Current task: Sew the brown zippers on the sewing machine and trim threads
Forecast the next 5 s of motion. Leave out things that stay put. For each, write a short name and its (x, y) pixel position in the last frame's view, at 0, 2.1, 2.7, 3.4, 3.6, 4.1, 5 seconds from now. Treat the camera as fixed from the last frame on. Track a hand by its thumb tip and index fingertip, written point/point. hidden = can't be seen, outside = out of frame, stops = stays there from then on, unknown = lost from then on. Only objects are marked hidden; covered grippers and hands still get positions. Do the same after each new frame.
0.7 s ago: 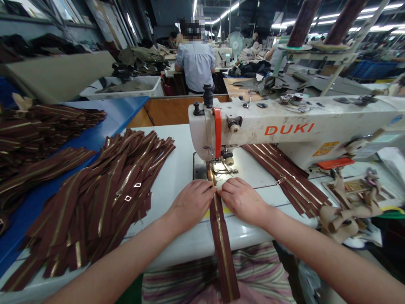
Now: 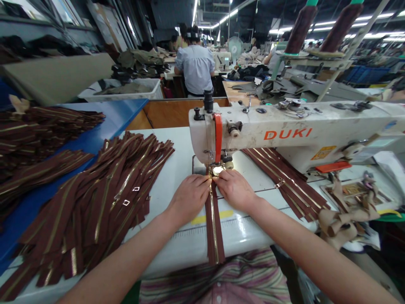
brown zipper with gold teeth: hidden (286, 179) (311, 162) (270, 190) (251, 202) (244, 227) (260, 229)
left hand: (209, 187)/(213, 183) (181, 220)/(197, 205) (271, 182)/(261, 165) (273, 191)/(275, 199) (258, 202)/(257, 202) (254, 228)/(249, 198) (267, 284)/(258, 273)
right hand: (216, 184)/(214, 183) (284, 173)/(279, 170) (331, 163)/(323, 168) (278, 224)/(271, 225) (258, 238)/(253, 237) (246, 231)/(241, 233) (258, 191)/(253, 201)

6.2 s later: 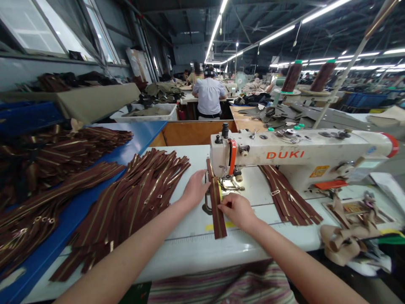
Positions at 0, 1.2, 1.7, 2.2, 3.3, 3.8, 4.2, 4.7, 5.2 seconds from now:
brown zipper with gold teeth: (215, 199) (216, 196) (216, 195) (220, 189) stops
left hand: (210, 183)/(211, 173) (217, 202)/(220, 196) (218, 201)/(220, 195) (219, 196)/(222, 191) (224, 202)/(225, 194) (224, 201)/(226, 194) (225, 205)/(225, 194) stops
right hand: (220, 205)/(222, 211) (223, 203)/(220, 205) (226, 198)/(222, 199) (220, 180)/(219, 180) (220, 180)/(219, 179) unknown

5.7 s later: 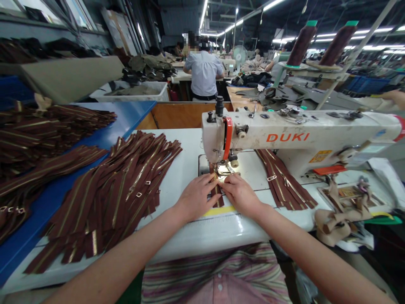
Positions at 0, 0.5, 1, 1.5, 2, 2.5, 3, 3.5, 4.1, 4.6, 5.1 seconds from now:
left hand: (218, 194)/(218, 181) (220, 213)/(223, 204) (217, 214)/(223, 207) (216, 213)/(223, 206) (216, 209)/(225, 204) (214, 209)/(224, 204) (214, 210)/(224, 204) (215, 213)/(223, 206) (216, 215)/(224, 207) (216, 215)/(224, 207) (216, 211)/(223, 203)
right hand: (222, 188)/(218, 188) (229, 204)/(222, 200) (227, 208)/(220, 205) (227, 213)/(222, 210) (227, 213)/(222, 210) (229, 213)/(222, 209) (229, 214)/(221, 209) (232, 214)/(222, 209) (221, 191)/(217, 189) stops

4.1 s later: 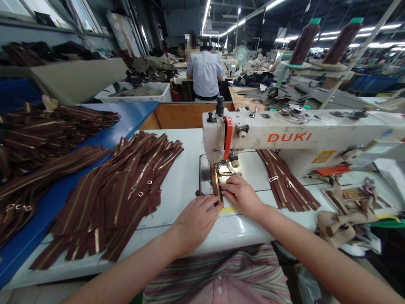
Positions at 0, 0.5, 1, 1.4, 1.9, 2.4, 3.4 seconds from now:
left hand: (216, 215)/(225, 208) (217, 215)/(225, 208) (217, 211)/(224, 203) (217, 199)/(221, 191) (217, 197)/(221, 191) (216, 197)/(221, 190) (208, 165)/(209, 168)
right hand: (222, 191)/(218, 189) (222, 193)/(218, 192) (220, 190)/(219, 190) (220, 182)/(218, 183) (221, 180)/(219, 183) (223, 163)/(226, 162) (244, 170)/(238, 164)

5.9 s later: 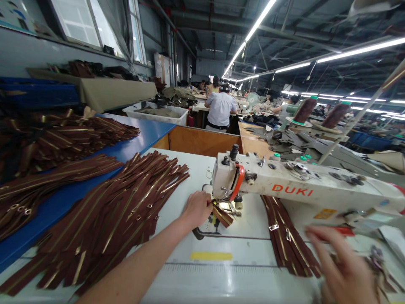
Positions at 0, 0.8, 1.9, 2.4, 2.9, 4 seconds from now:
brown zipper with gold teeth: (220, 211) (217, 202) (230, 202) (229, 204) (227, 207) (225, 205)
small scissors with pink handles: (378, 260) (378, 260) (381, 253) hidden hidden (225, 209)
beige fabric strap: (355, 300) (355, 300) (345, 295) hidden hidden (345, 282)
left hand: (209, 204)/(210, 208) (210, 199)/(210, 205) (217, 200)/(212, 209) (218, 202)/(212, 210) stops
right hand: (289, 246)/(281, 234) (208, 215)/(203, 214) (376, 262)/(366, 256) unknown

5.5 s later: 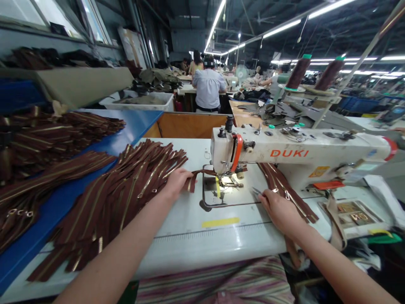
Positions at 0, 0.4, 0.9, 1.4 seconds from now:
brown zipper with gold teeth: (208, 172) (205, 182) (195, 192) (193, 199)
small scissors with pink handles: (259, 195) (246, 204) (224, 210) (214, 207)
beige fabric strap: (310, 245) (296, 264) (267, 270) (258, 269)
left hand: (194, 176)/(191, 174) (201, 187)/(200, 189) (199, 194)/(194, 200) (196, 198)/(195, 203)
right hand: (261, 197)/(265, 202) (247, 203)/(248, 214) (222, 200)/(219, 216) (214, 198)/(209, 213)

